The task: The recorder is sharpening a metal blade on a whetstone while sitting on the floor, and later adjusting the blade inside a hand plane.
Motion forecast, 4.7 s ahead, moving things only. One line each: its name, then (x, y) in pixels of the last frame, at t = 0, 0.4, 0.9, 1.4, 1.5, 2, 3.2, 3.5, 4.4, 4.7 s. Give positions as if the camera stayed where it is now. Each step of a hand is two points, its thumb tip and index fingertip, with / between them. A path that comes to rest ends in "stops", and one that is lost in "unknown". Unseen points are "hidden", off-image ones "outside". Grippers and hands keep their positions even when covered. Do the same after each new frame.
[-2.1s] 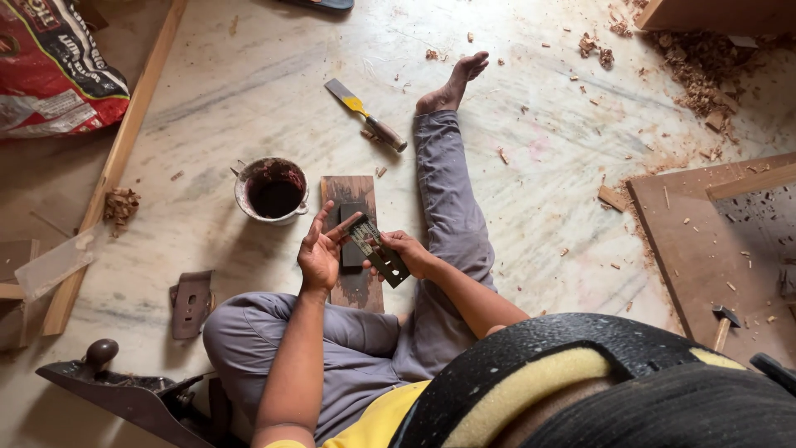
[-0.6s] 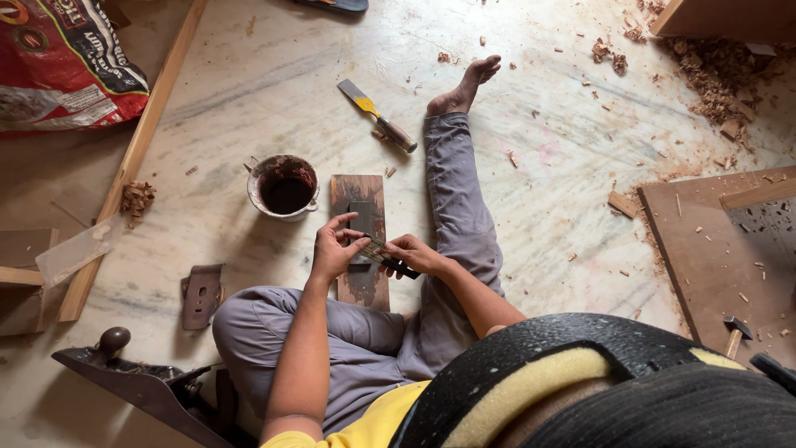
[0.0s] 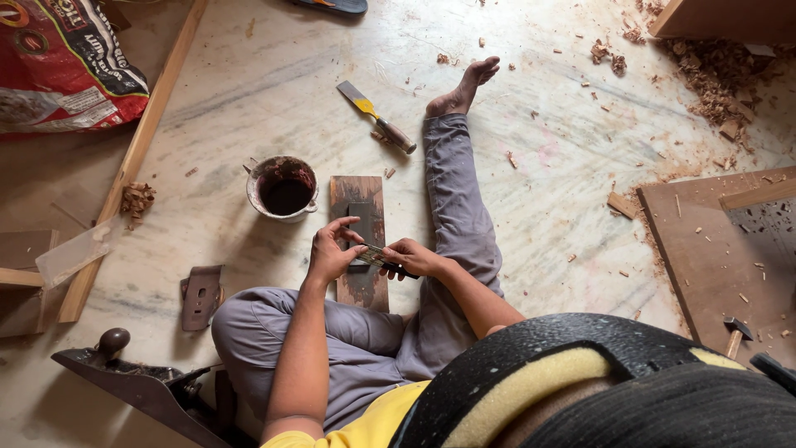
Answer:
dark slotted metal plane blade: (387, 260) (382, 254) (382, 254) (382, 253) (382, 253) (381, 252) (380, 248) (381, 264) (376, 228) (378, 213)
left hand: (364, 249)/(359, 219) (365, 250)/(364, 222) (367, 250)/(364, 221) (370, 246)/(360, 221) (370, 245)/(357, 219) (371, 244)/(356, 219) (374, 249)/(360, 219) (376, 291)/(365, 257) (375, 273)/(358, 242) (387, 258)/(352, 217)
right hand: (382, 249)/(380, 267) (381, 252)/(381, 261) (382, 252)/(382, 261) (385, 248)/(381, 260) (386, 248)/(381, 260) (386, 247)/(379, 261) (380, 261)/(368, 241) (376, 275)/(368, 250) (367, 232)/(358, 216) (366, 218)/(356, 200)

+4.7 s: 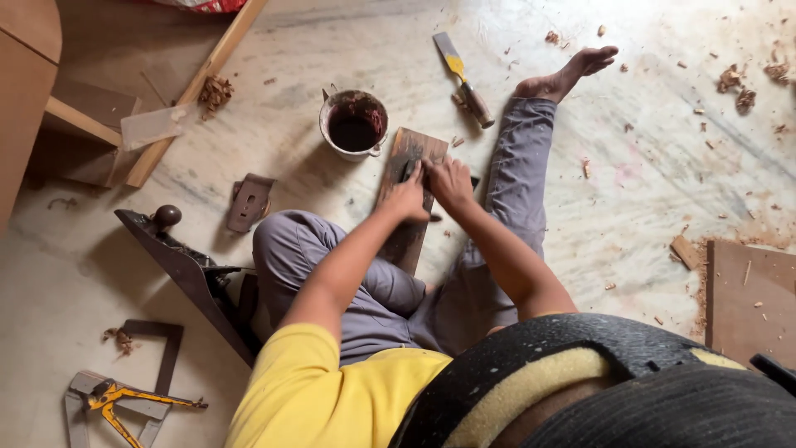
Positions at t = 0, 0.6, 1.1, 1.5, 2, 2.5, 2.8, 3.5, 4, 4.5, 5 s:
dark slotted metal plane blade: (444, 175) (445, 193) (439, 208) (438, 194) (435, 200) (443, 180) (445, 175) (451, 160) (446, 167) (447, 169) (441, 189)
left hand: (439, 224)/(416, 170) (432, 244)/(416, 184) (431, 251)/(411, 204) (426, 246)/(405, 180) (426, 252)/(401, 182) (434, 228)/(412, 158) (440, 225)/(417, 158) (445, 210)/(424, 172) (441, 213)/(418, 166) (438, 224)/(420, 186) (438, 239)/(409, 189)
right hand: (430, 176)/(427, 155) (432, 192)/(423, 173) (422, 203)/(415, 183) (418, 188)/(414, 172) (418, 194)/(409, 172) (423, 180)/(420, 154) (424, 179)/(422, 157) (432, 162)/(432, 145) (427, 171)/(428, 153) (430, 174)/(428, 157) (422, 185)/(420, 164)

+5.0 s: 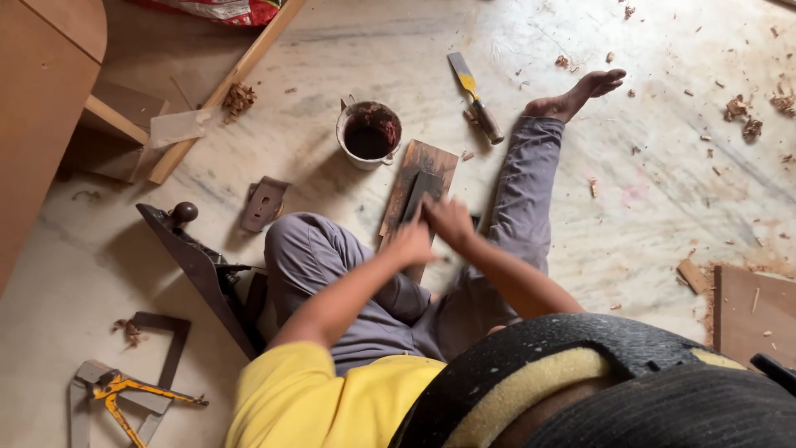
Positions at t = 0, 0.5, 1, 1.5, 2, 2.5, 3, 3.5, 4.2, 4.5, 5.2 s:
dark slotted metal plane blade: (448, 215) (445, 226) (449, 211) (461, 194) (453, 184) (452, 171) (447, 177) (448, 201) (454, 184) (443, 211) (440, 188)
left hand: (443, 263)/(417, 213) (438, 266)/(420, 214) (444, 258)/(427, 204) (457, 244)/(433, 178) (443, 239)/(428, 177) (445, 225)/(425, 170) (438, 229)/(415, 183) (441, 254)/(423, 200) (444, 231)/(428, 179) (432, 255)/(417, 194) (426, 236)/(413, 188)
right hand: (429, 210)/(428, 190) (428, 217)/(424, 195) (429, 209)/(427, 187) (436, 192)/(439, 177) (429, 182)/(430, 166) (429, 167)/(433, 156) (423, 176)/(430, 160) (423, 206)/(426, 180) (431, 186)/(436, 165) (421, 203)/(424, 184) (421, 187)/(424, 170)

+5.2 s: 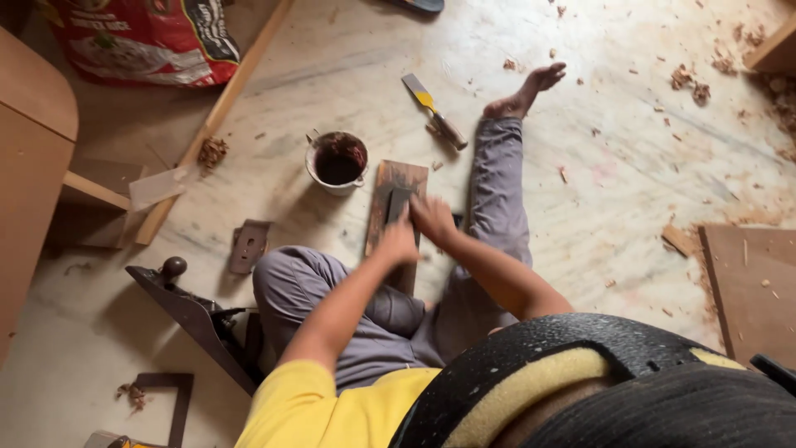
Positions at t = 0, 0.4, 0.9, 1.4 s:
dark slotted metal plane blade: (433, 215) (438, 214) (435, 233) (434, 242)
left hand: (428, 264)/(407, 220) (432, 262)/(407, 234) (429, 278)/(408, 242) (428, 283)/(403, 248)
right hand: (414, 217)/(414, 200) (416, 220)/(419, 203) (418, 233)/(416, 214) (415, 244)/(408, 225)

